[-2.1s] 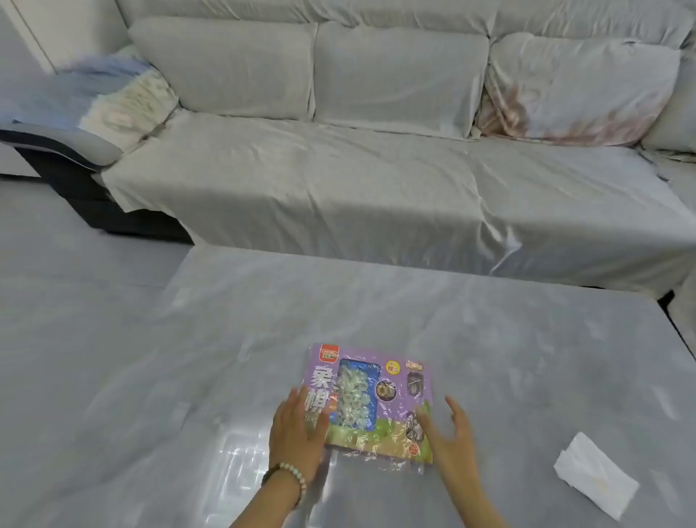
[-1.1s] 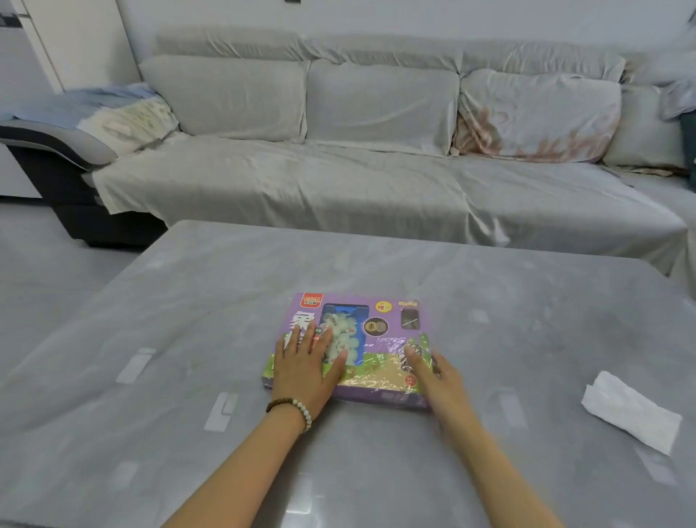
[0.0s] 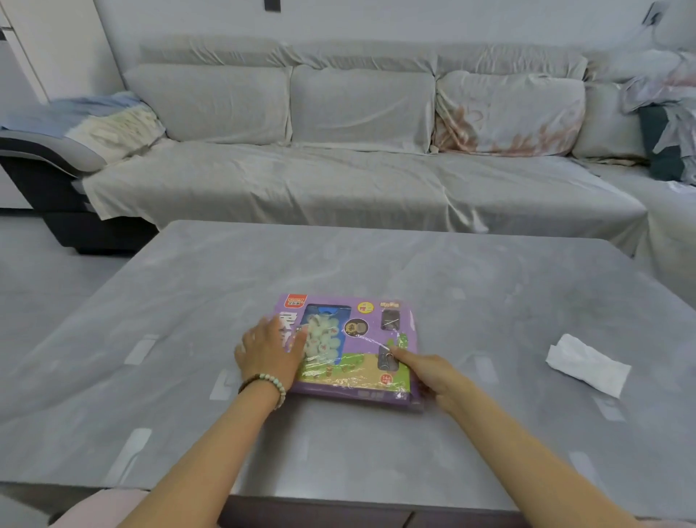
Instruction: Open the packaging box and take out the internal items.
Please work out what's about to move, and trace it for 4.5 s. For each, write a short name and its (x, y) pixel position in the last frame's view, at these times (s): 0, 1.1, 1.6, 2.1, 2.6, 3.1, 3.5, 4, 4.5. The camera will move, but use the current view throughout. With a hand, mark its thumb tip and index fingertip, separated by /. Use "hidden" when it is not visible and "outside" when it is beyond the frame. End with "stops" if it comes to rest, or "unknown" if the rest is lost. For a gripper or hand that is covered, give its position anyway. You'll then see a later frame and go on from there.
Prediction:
purple chess packaging box: (344, 348) (378, 343) (379, 357) (417, 352) (473, 344) (379, 359) (364, 362) stops
clear plastic bag: (344, 351) (376, 343) (363, 355) (334, 340) (306, 330) (304, 311) (280, 267) (409, 242) (565, 326)
blue chess piece case with clear lid: (323, 334) (362, 332) (366, 350) (399, 345) (456, 331) (365, 351) (349, 351) stops
metal wire puzzle: (390, 320) (434, 317) (438, 329) (471, 320) (531, 319) (433, 325) (416, 330) (415, 337) (415, 337)
metal wire puzzle: (388, 357) (437, 364) (447, 380) (483, 370) (544, 367) (446, 371) (425, 371) (421, 379) (421, 379)
left hand: (303, 326)/(276, 317) (299, 316)/(299, 321) (274, 306)/(283, 333) (336, 320)/(317, 294) (302, 324)/(290, 318) (276, 307)/(277, 320) (264, 230)/(269, 249) (357, 185)/(382, 209) (506, 278)/(510, 298)
right hand: (389, 352)/(394, 368) (423, 345)/(418, 346) (447, 332)/(424, 348) (480, 323)/(459, 344) (539, 324)/(515, 340) (439, 330)/(423, 352) (423, 333)/(405, 348) (462, 252)/(480, 235) (660, 281)/(646, 293)

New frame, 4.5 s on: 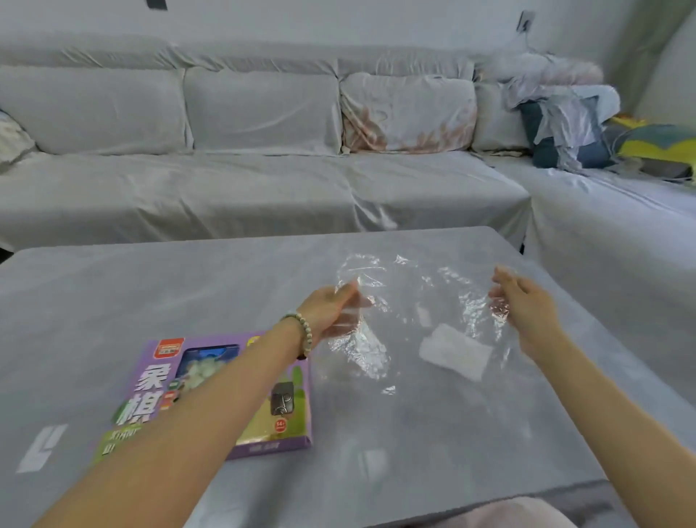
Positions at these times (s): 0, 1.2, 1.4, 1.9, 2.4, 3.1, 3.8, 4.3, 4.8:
purple chess packaging box: (212, 386) (222, 392) (216, 396) (213, 395) (223, 396) (214, 400) (200, 399) (159, 407) (153, 392)
clear plastic bag: (419, 321) (490, 341) stops
blue chess piece case with clear lid: (202, 367) (202, 367) (202, 367) (202, 367) (202, 367) (321, 374) (338, 384) (351, 381) (354, 380)
clear plastic tray: hidden hidden hidden hidden hidden (352, 355) (361, 381) (374, 386) (374, 382)
metal wire puzzle: (287, 352) (287, 352) (287, 352) (287, 352) (287, 352) (357, 358) (395, 355) (412, 355) (412, 355)
left hand: (357, 280)/(362, 300) (227, 376)/(210, 342) (197, 383)/(195, 349) (186, 377)/(183, 348) (189, 376)/(181, 347) (245, 401)/(249, 361) (228, 396)/(233, 365) (191, 402)/(197, 366) (97, 391)/(67, 389)
right hand: (495, 266)/(488, 279) (295, 365)/(323, 349) (281, 367)/(310, 357) (275, 377)/(287, 379) (298, 373)/(299, 383) (321, 412)/(332, 363) (343, 393)/(354, 355) (306, 398)/(321, 360) (218, 393)/(246, 356)

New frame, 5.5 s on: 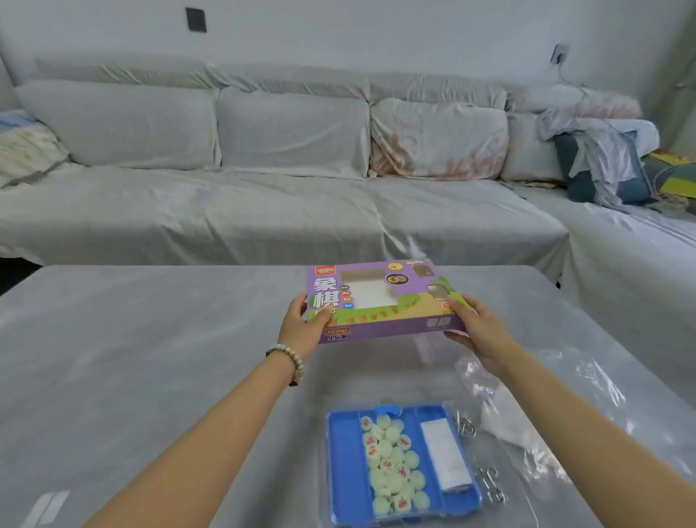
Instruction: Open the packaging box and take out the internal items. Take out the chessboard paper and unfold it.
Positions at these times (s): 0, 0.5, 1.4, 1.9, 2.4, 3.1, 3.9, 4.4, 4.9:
purple chess packaging box: (383, 297) (440, 305) (465, 290) stops
blue chess piece case with clear lid: (399, 463) (399, 463) (399, 463) (333, 459) (300, 453) (284, 451) stops
clear plastic tray: (422, 466) (422, 466) (422, 466) (351, 472) (318, 468) (300, 473) stops
metal wire puzzle: (465, 426) (465, 426) (465, 426) (465, 426) (374, 420) (421, 341) (430, 331) stops
metal wire puzzle: (490, 484) (490, 484) (490, 484) (490, 484) (490, 484) (490, 484) (490, 484) (380, 490) (388, 490)
folded white chessboard paper: (446, 453) (446, 453) (446, 453) (381, 457) (342, 449) (344, 458) stops
left hand: (327, 307)/(318, 294) (394, 316)/(392, 310) (393, 376)/(383, 351) (326, 456)/(333, 398) (287, 454)/(296, 392) (353, 377)/(352, 371) (362, 399)/(356, 373) (340, 446)/(339, 408) (340, 447)/(339, 409)
right hand: (447, 298)/(449, 297) (459, 323)/(454, 311) (434, 365)/(421, 345) (422, 432)/(413, 423) (359, 427)/(365, 419) (421, 335)/(422, 339) (421, 362)/(414, 359) (372, 521)/(369, 475) (374, 505)/(377, 509)

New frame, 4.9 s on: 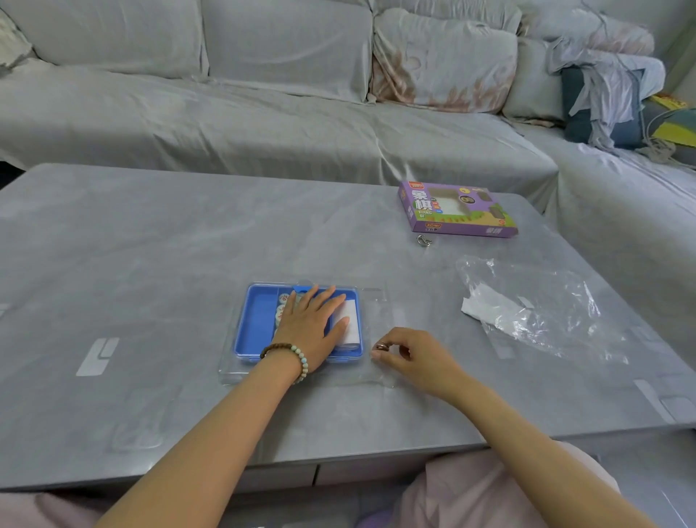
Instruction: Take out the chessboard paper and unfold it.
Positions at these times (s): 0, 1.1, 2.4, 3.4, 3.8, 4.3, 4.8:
blue chess piece case with clear lid: (299, 322) (299, 322) (307, 325) (323, 328) (273, 265) (189, 275) (189, 280)
clear plastic tray: (308, 335) (308, 335) (308, 335) (308, 335) (308, 335) (308, 335) (334, 355)
metal wire puzzle: (383, 347) (429, 247) stops
folded white chessboard paper: (348, 324) (348, 324) (348, 339) (367, 339) (316, 260) (194, 243) (195, 245)
left hand: (346, 315)/(343, 290) (420, 271)/(401, 252) (277, 323)/(259, 283) (296, 320)/(266, 292) (214, 241)/(218, 258) (179, 294)/(176, 303) (272, 285)/(268, 280)
right hand: (373, 353)/(374, 357) (437, 241)/(433, 237) (305, 298)/(307, 278) (305, 292)/(324, 279) (326, 257)/(337, 224) (314, 317)/(316, 303) (309, 338)/(319, 323)

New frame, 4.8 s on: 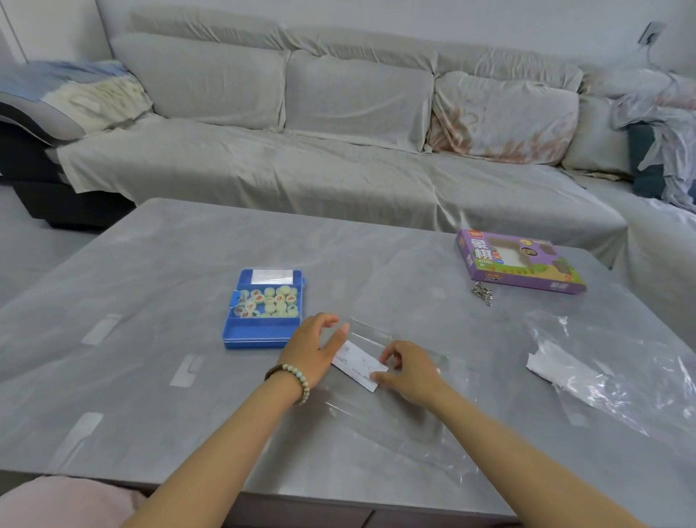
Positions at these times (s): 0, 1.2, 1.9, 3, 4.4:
blue chess piece case with clear lid: (265, 307) (265, 307) (265, 307) (265, 307) (309, 385)
clear plastic tray: (397, 397) (380, 325) (419, 278) (437, 265) (437, 265)
small white card: (359, 365) (480, 308) (527, 285) (517, 291) (517, 291)
folded white chessboard paper: (272, 277) (272, 277) (272, 277) (272, 277) (348, 372)
left hand: (346, 322)/(340, 316) (389, 357)/(375, 324) (476, 269)/(458, 243) (420, 313)/(403, 283) (292, 394)/(305, 365)
right hand: (372, 376)/(382, 362) (501, 322)/(510, 315) (550, 291)/(556, 288) (462, 314)/(454, 302) (326, 326)/(331, 343)

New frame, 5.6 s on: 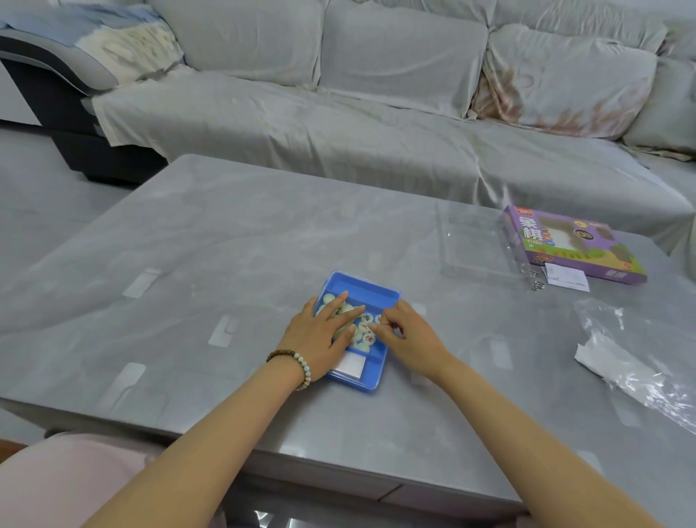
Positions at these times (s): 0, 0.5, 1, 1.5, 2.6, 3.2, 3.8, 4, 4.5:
blue chess piece case with clear lid: (356, 329) (350, 323) (346, 311) (349, 308) (200, 248) (189, 242) stops
folded white chessboard paper: (349, 365) (354, 362) (335, 336) (341, 336) (216, 243) (224, 263) (252, 277) (280, 258) (256, 318)
left hand: (354, 325)/(362, 301) (388, 375)/(357, 306) (290, 244)/(292, 223) (264, 292)/(239, 281) (141, 259)/(138, 249) (201, 255)/(206, 254) (234, 239)/(233, 276) (254, 270)/(248, 284) (236, 269)/(241, 274)
right hand: (371, 323)/(391, 335) (403, 337)/(395, 336) (377, 327)/(375, 306) (349, 335)/(350, 319) (238, 240)/(230, 242) (245, 251)/(241, 245) (267, 257)/(257, 253) (321, 227)/(300, 234) (283, 256)/(287, 236)

